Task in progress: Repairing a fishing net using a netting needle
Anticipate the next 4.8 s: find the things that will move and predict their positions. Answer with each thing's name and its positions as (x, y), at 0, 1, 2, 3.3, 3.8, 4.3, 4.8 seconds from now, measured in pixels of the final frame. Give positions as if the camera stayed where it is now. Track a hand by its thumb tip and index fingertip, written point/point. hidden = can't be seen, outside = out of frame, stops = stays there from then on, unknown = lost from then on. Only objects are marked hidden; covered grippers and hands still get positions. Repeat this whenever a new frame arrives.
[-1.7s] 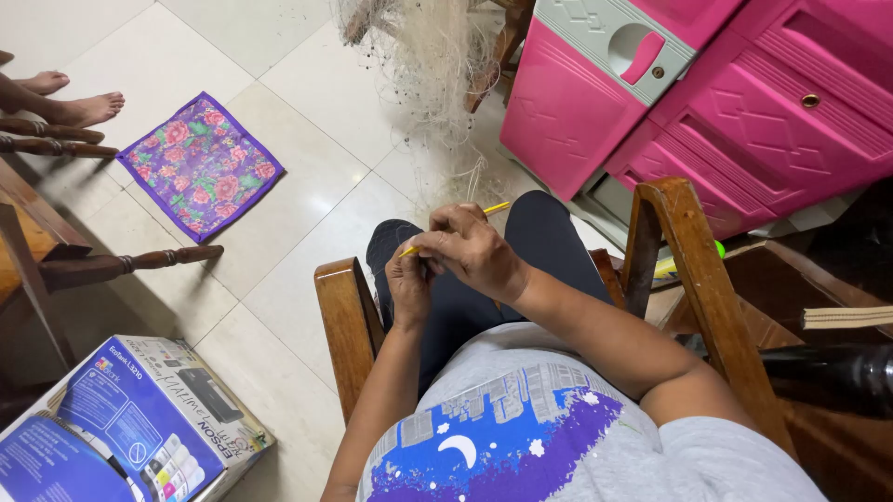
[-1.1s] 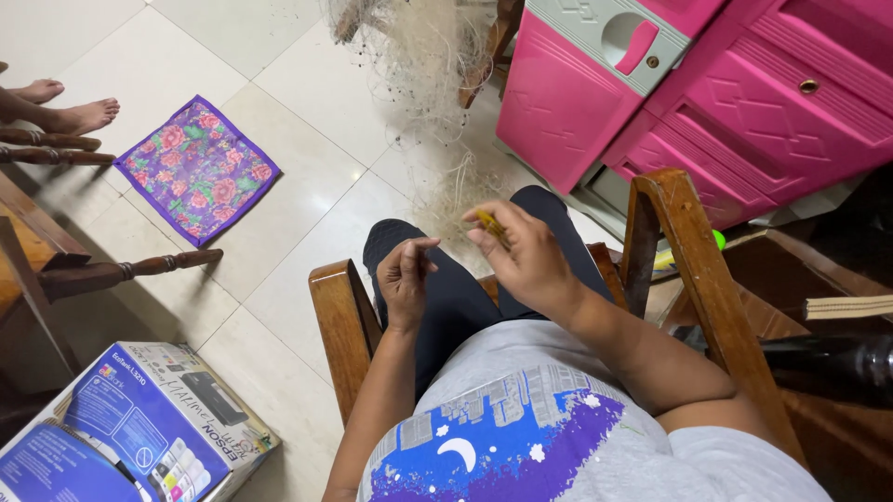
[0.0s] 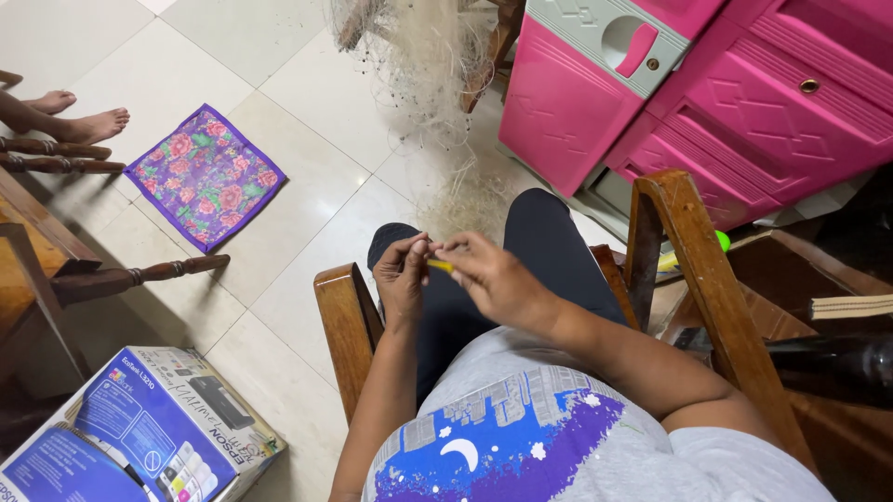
yellow netting needle: (449, 266) (442, 245) (452, 217) (448, 232) (444, 237) (437, 256) (452, 284)
translucent fishing net: (433, 95) (431, 91) (420, 86) (422, 89) (423, 98) (416, 101) (416, 103)
left hand: (423, 241)/(427, 235) (417, 247)/(425, 243) (394, 243)/(403, 219) (397, 238)/(401, 239) (387, 240)/(392, 243) (398, 243)/(404, 251) (407, 241)/(411, 245)
right hand: (451, 273)/(433, 256) (420, 249)/(419, 247) (453, 217)/(452, 221) (443, 234)/(445, 232) (442, 241)/(444, 236) (418, 259)/(412, 245) (431, 256)/(420, 262)

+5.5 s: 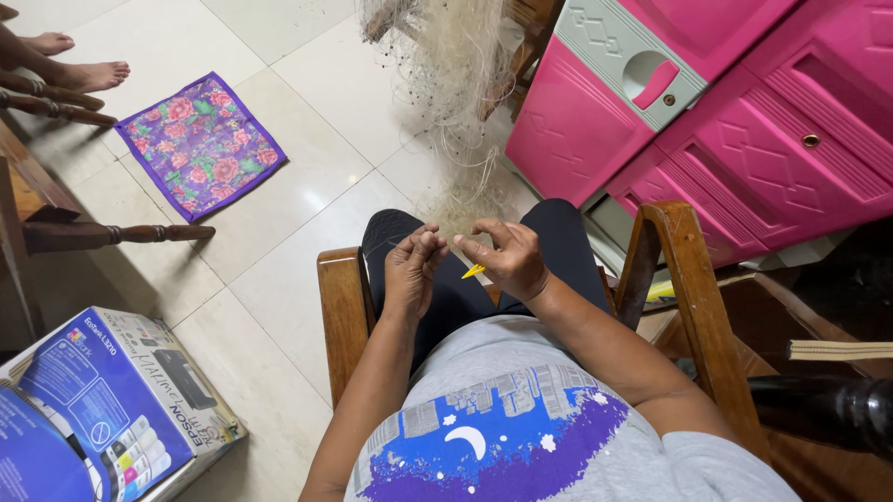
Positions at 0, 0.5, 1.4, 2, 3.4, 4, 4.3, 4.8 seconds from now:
yellow netting needle: (477, 269) (477, 266) (475, 263) (406, 164) (334, 181) (364, 129) (361, 142) (419, 217)
translucent fishing net: (453, 95) (455, 94) (451, 94) (450, 85) (454, 82) (453, 67) (455, 73) (448, 90)
left hand: (430, 234)/(433, 242) (403, 231)/(410, 243) (395, 228)/(406, 239) (389, 229)/(397, 237) (392, 230)/(397, 237) (415, 237)/(408, 224) (413, 231)/(413, 231) (398, 228)/(402, 224)
right hand: (463, 240)/(457, 240) (454, 247)/(446, 247) (447, 256)/(441, 255) (434, 174)/(408, 168) (342, 188)/(336, 182) (370, 143)/(376, 137) (365, 156)/(372, 154) (416, 218)/(413, 215)

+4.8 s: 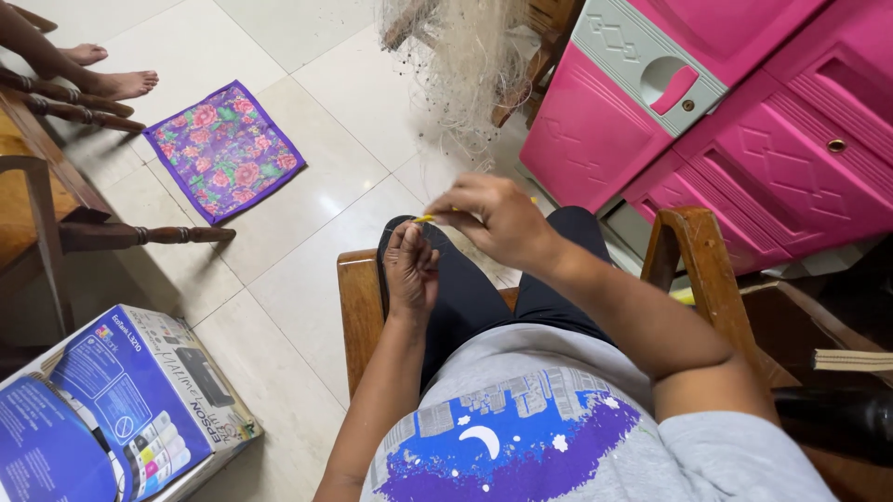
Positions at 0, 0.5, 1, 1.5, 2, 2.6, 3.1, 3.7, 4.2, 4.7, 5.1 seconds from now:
yellow netting needle: (435, 218) (445, 226) (463, 224) (419, 285) (478, 320) (528, 252) (532, 251) (513, 271) (489, 294) (496, 282) (488, 288)
translucent fishing net: (465, 95) (466, 96) (467, 99) (469, 98) (471, 97) (476, 95) stops
left hand: (414, 229)/(417, 226) (417, 227)/(421, 225) (422, 230)/(426, 228) (431, 229)/(433, 231) (438, 228)/(440, 233) (450, 231)/(448, 229) (453, 233)/(451, 232) (460, 241)/(457, 242) (479, 251)/(472, 243) (449, 245)/(469, 231) (441, 238)/(458, 224)
right hand: (433, 218)/(430, 216) (441, 225)/(440, 227) (437, 224)/(437, 224) (412, 292)/(416, 300) (456, 350)/(460, 349) (499, 254)/(486, 253) (504, 249)/(493, 249) (492, 274)/(482, 270) (471, 292)/(466, 292) (477, 281)/(466, 278) (496, 303)/(478, 288)

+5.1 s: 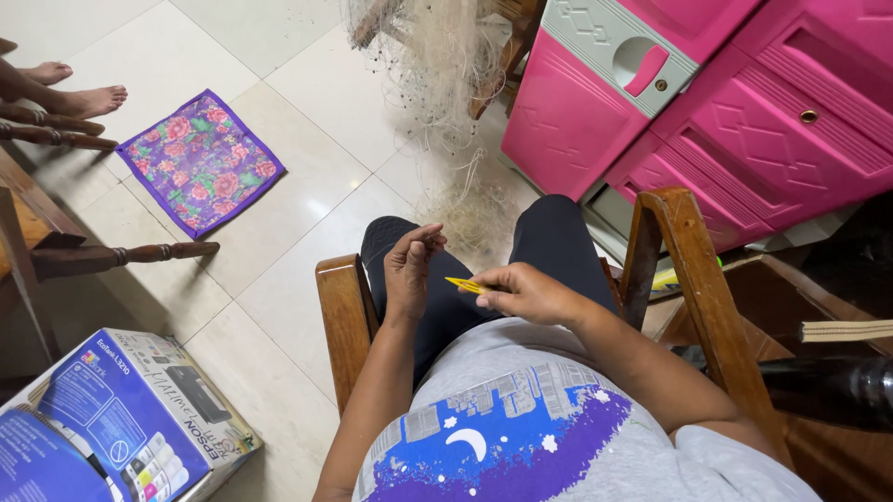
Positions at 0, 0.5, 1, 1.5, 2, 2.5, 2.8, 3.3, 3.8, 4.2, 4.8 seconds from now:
yellow netting needle: (472, 286) (464, 245) (467, 243) (460, 239) (447, 242) (454, 183) (470, 228) (447, 187) (412, 215) (412, 198) (429, 205)
left hand: (419, 239)/(437, 223) (415, 241)/(442, 230) (418, 233)/(432, 254) (409, 232)/(422, 267) (412, 232)/(422, 268) (427, 238)/(438, 258) (424, 238)/(436, 257) (419, 241)/(427, 255) (439, 244)/(434, 238) (447, 245)/(442, 244) (432, 236)/(437, 243)
right hand: (480, 300)/(462, 287) (472, 249)/(466, 243) (476, 246)/(472, 243) (467, 236)/(463, 235) (445, 238)/(438, 224) (466, 193)/(459, 176) (478, 240)/(484, 230) (449, 199)/(456, 197) (419, 219)/(425, 216) (424, 197)/(426, 191) (431, 195)/(431, 196)

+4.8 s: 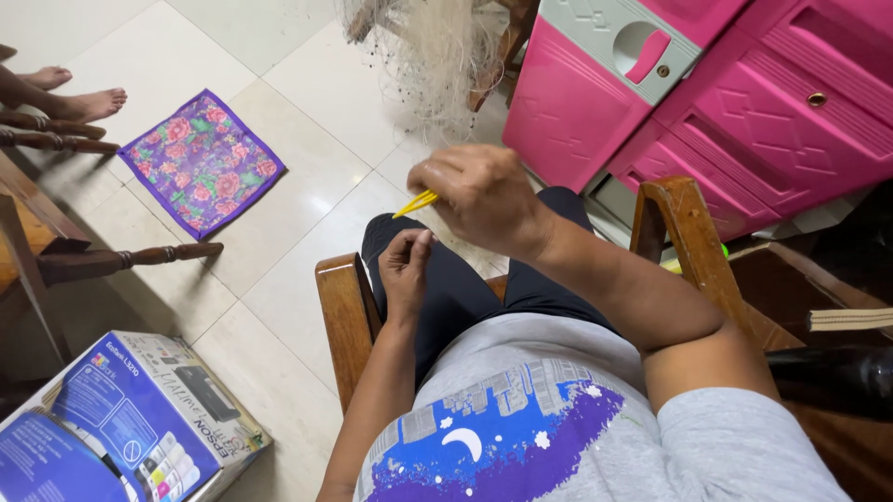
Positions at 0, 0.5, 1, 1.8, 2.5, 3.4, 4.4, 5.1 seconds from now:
yellow netting needle: (421, 201) (471, 216) (468, 221) (439, 255) (476, 339) (540, 167) (441, 220) (297, 407)
left hand: (429, 231)/(433, 238) (405, 228)/(428, 238) (405, 230)/(426, 240) (419, 234)/(432, 245) (406, 229)/(435, 239) (468, 241)/(481, 231) (454, 238)/(475, 228) (446, 240)/(461, 258)
right hand: (423, 190)/(423, 191) (447, 219)/(447, 217) (442, 223)/(443, 224) (443, 259)/(439, 263) (462, 339)/(446, 334) (517, 180)/(503, 182) (453, 213)/(449, 211) (311, 403)/(306, 398)

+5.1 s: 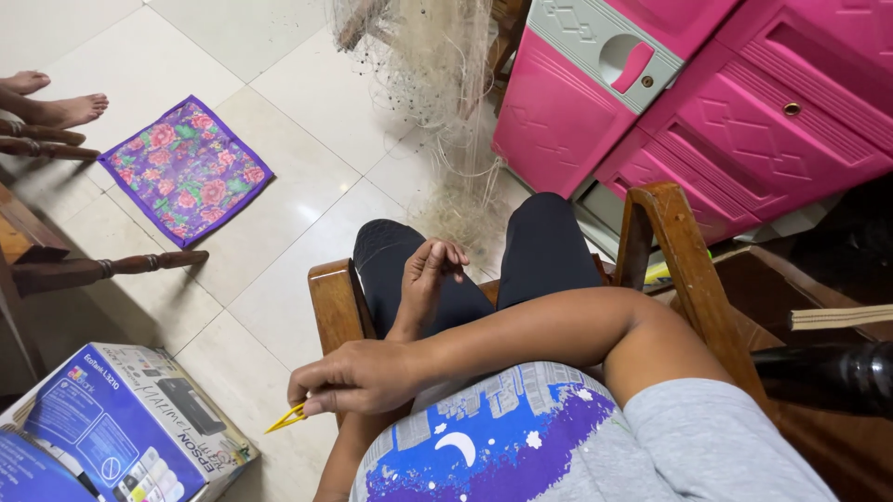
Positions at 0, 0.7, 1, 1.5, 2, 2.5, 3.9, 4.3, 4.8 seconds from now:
yellow netting needle: (293, 416) (351, 344) (458, 236) (464, 243) (455, 229) (449, 232) (410, 303) (422, 310) (406, 325)
left hand: (441, 245)/(456, 263) (407, 236)/(415, 242) (404, 235)/(414, 242) (379, 234)/(393, 238) (378, 236)/(391, 241) (387, 239)/(400, 245) (402, 237)/(410, 245) (395, 241)/(404, 243) (421, 253)/(420, 234)
right hand: (307, 411)/(301, 407) (363, 345)/(353, 342) (460, 235)/(445, 230) (469, 243)/(453, 238) (458, 228)/(451, 231) (443, 236)/(442, 227) (409, 315)/(389, 282) (418, 312)/(397, 295) (381, 347)/(353, 313)

